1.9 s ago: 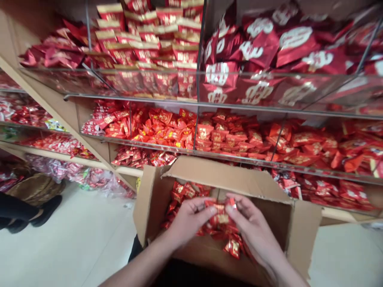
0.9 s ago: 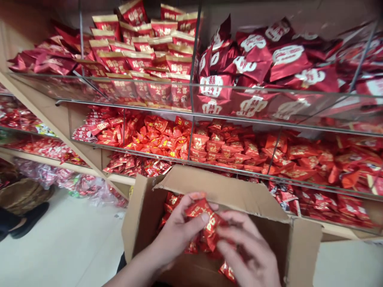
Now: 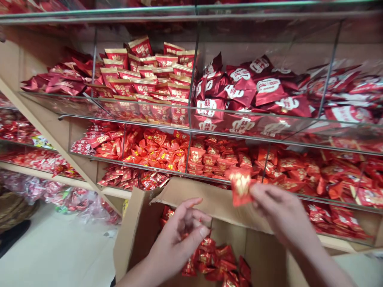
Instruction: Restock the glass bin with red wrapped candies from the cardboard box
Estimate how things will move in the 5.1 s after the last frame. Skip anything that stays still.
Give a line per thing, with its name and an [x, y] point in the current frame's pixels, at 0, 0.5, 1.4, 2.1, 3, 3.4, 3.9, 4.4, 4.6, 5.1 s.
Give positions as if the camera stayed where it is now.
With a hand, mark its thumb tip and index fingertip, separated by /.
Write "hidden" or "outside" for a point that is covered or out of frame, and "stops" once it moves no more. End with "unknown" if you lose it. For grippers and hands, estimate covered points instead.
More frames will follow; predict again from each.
red wrapped candy with gold print: hidden hidden hidden hidden hidden hidden [219, 259] [213, 254] [207, 255] [211, 266]
left hand: [207, 229]/[204, 205] [193, 230]/[200, 219] [225, 158]/[215, 160] [232, 160]/[223, 162] [211, 267]/[219, 272] [195, 277]/[203, 275] [188, 278]/[189, 279] [202, 261]/[203, 247] [207, 257]/[210, 258] [211, 254]/[209, 262]
right hand: [246, 189]/[246, 194] [235, 153]/[236, 152] [224, 155]/[224, 155] [235, 158]/[231, 159] [230, 267]/[221, 239] [228, 266]/[219, 255] [222, 260]/[224, 261] [222, 257]/[222, 261] [216, 258]/[215, 259] [219, 255]/[216, 257]

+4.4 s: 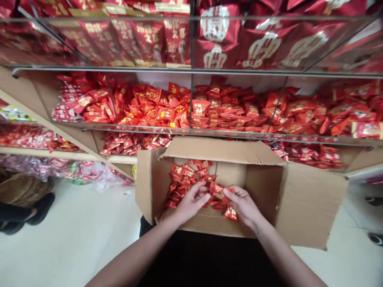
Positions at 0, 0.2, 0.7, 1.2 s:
left hand: [209, 196]/[208, 188] [214, 193]/[216, 193] [218, 189]/[216, 195] [227, 189]/[215, 172]
right hand: [225, 191]/[225, 194] [221, 192]/[220, 193] [223, 190]/[221, 192] [230, 193]/[226, 186]

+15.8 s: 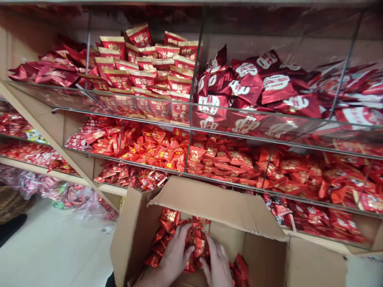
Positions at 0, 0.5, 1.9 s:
left hand: [189, 246]/[192, 224] [194, 251]/[196, 233] [206, 267]/[209, 262]
right hand: [208, 258]/[206, 235] [202, 257]/[200, 248] [208, 264]/[208, 254]

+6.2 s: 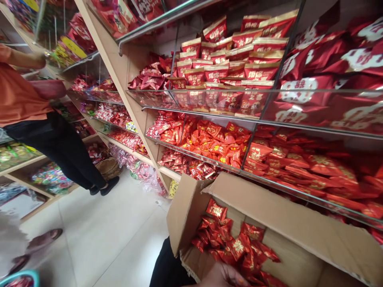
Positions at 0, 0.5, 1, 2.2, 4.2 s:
red wrapped candy with gold print: hidden hidden [285, 226] [272, 228] hidden

